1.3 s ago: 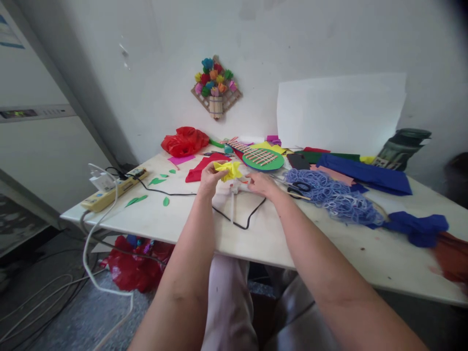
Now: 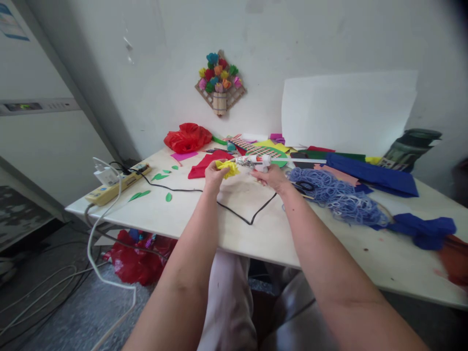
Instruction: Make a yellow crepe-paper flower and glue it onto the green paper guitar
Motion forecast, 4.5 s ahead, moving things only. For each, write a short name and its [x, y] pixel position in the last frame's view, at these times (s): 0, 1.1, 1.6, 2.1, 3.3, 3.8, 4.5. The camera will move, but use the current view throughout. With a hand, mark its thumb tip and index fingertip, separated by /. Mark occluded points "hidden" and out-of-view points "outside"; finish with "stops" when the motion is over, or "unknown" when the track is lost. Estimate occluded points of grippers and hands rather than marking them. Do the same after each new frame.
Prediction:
yellow crepe-paper flower: [227, 169] [229, 169] [228, 169] [219, 164] [228, 166] [233, 170] [237, 173]
white hot glue gun: [254, 163] hidden [255, 162] [259, 160] [237, 185] stops
thin wooden stick: hidden hidden hidden hidden [263, 182] [257, 166] [253, 168]
left hand: [232, 167]/[226, 161] [233, 168]/[228, 162] [233, 167]/[228, 162] [222, 161]/[215, 159] [230, 164]/[224, 160] [234, 169]/[229, 163] [239, 173]/[236, 166]

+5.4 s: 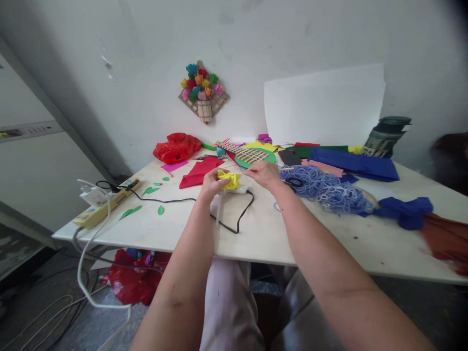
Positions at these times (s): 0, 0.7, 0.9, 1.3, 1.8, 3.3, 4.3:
yellow crepe-paper flower: [230, 180] [227, 179] [227, 178] [222, 174] [224, 173] stops
thin wooden stick: [242, 174] [240, 173] [242, 172] [248, 165] [252, 182] hidden [252, 183]
left hand: [231, 180]/[229, 173] [230, 179]/[225, 168] [229, 178]/[223, 167] [219, 173]/[209, 161] [219, 172]/[210, 161] [222, 170]/[222, 162] [225, 176]/[221, 163]
right hand: [245, 171]/[248, 173] [245, 171]/[248, 173] [247, 169]/[249, 172] [253, 167]/[253, 169] [260, 182]/[258, 183] [234, 177]/[236, 159] [249, 169]/[247, 172]

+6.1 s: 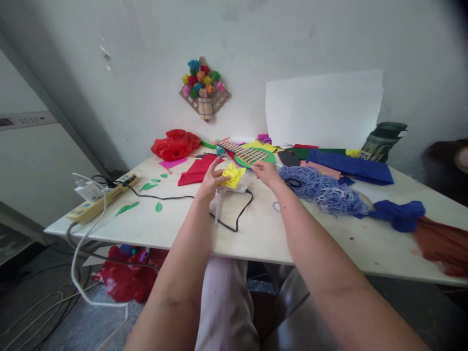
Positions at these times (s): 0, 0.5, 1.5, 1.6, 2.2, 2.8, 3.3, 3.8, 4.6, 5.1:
yellow crepe-paper flower: [233, 176] [236, 180] [238, 181] [238, 181] [238, 182] [233, 186] stops
thin wooden stick: [247, 167] [246, 169] [240, 168] [240, 168] [238, 168] [233, 173] stops
left hand: [230, 178]/[220, 159] [233, 182]/[227, 161] [235, 183]/[233, 165] [235, 183]/[233, 165] [232, 182]/[236, 173] [230, 176]/[228, 181] stops
right hand: [252, 167]/[250, 170] [249, 165]/[252, 173] [242, 170]/[238, 169] [242, 171]/[238, 169] [243, 171]/[237, 169] [238, 175]/[232, 173] [237, 174]/[230, 172] [236, 173]/[235, 177] stops

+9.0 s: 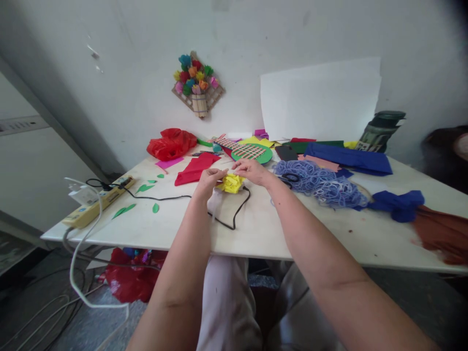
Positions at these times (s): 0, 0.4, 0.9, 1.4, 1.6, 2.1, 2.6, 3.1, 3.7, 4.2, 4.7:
yellow crepe-paper flower: [232, 184] [233, 185] [233, 184] [234, 182] [234, 179] [234, 178] [235, 178] [234, 177] [233, 175] [226, 174] [220, 167]
thin wooden stick: [231, 171] [232, 170] [232, 170] [235, 171] [237, 168] [240, 166] [241, 167] [242, 166] [244, 166] [250, 168] [247, 180]
left hand: [230, 170]/[223, 178] [232, 171]/[223, 179] [232, 172]/[226, 180] [229, 170]/[228, 176] [231, 178]/[229, 171] [232, 178]/[230, 168] [233, 178]/[232, 169] [234, 179]/[232, 169] [232, 178]/[229, 169] [225, 176]/[222, 167] [219, 172]/[215, 164]
right hand: [235, 173]/[233, 177] [237, 173]/[234, 178] [238, 174]/[234, 178] [238, 173]/[233, 175] [238, 170]/[233, 171] [241, 169]/[236, 173] [242, 169]/[234, 169] [242, 169]/[235, 165] [241, 169]/[241, 167] [253, 170]/[254, 171] [253, 175]/[251, 173]

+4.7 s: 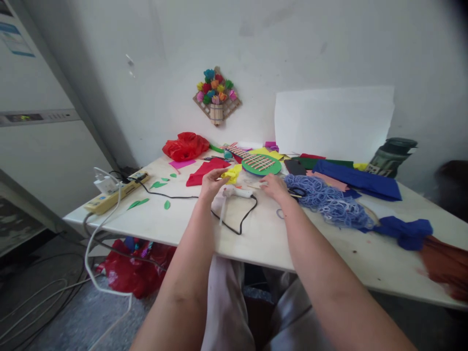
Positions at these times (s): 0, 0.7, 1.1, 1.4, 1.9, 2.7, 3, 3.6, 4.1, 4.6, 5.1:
yellow crepe-paper flower: [233, 174] [225, 167] [229, 170] [230, 174] [231, 173] [230, 174] [230, 174] [228, 171] [218, 167] [226, 170] [230, 172]
white hot glue gun: [231, 191] [238, 187] [264, 166] [257, 168] [254, 170] [250, 171] [253, 171] [269, 164] [239, 183] [230, 190] [230, 190]
left hand: [232, 178]/[228, 170] [224, 174]/[221, 167] [229, 175]/[224, 169] [231, 177]/[226, 170] [231, 177]/[227, 169] [231, 177]/[227, 170] [232, 176]/[227, 170] [228, 175]/[223, 168] [217, 170]/[213, 164] [224, 173]/[220, 167] [227, 175]/[223, 168]
right hand: [261, 185]/[260, 183] [245, 192]/[244, 187] [255, 173]/[258, 177] [251, 178]/[254, 179] [251, 180]/[254, 181] [249, 180]/[250, 176] [249, 180]/[251, 177] [258, 168]/[260, 174] [245, 190]/[241, 180] [250, 189]/[248, 188] [266, 194]/[261, 194]

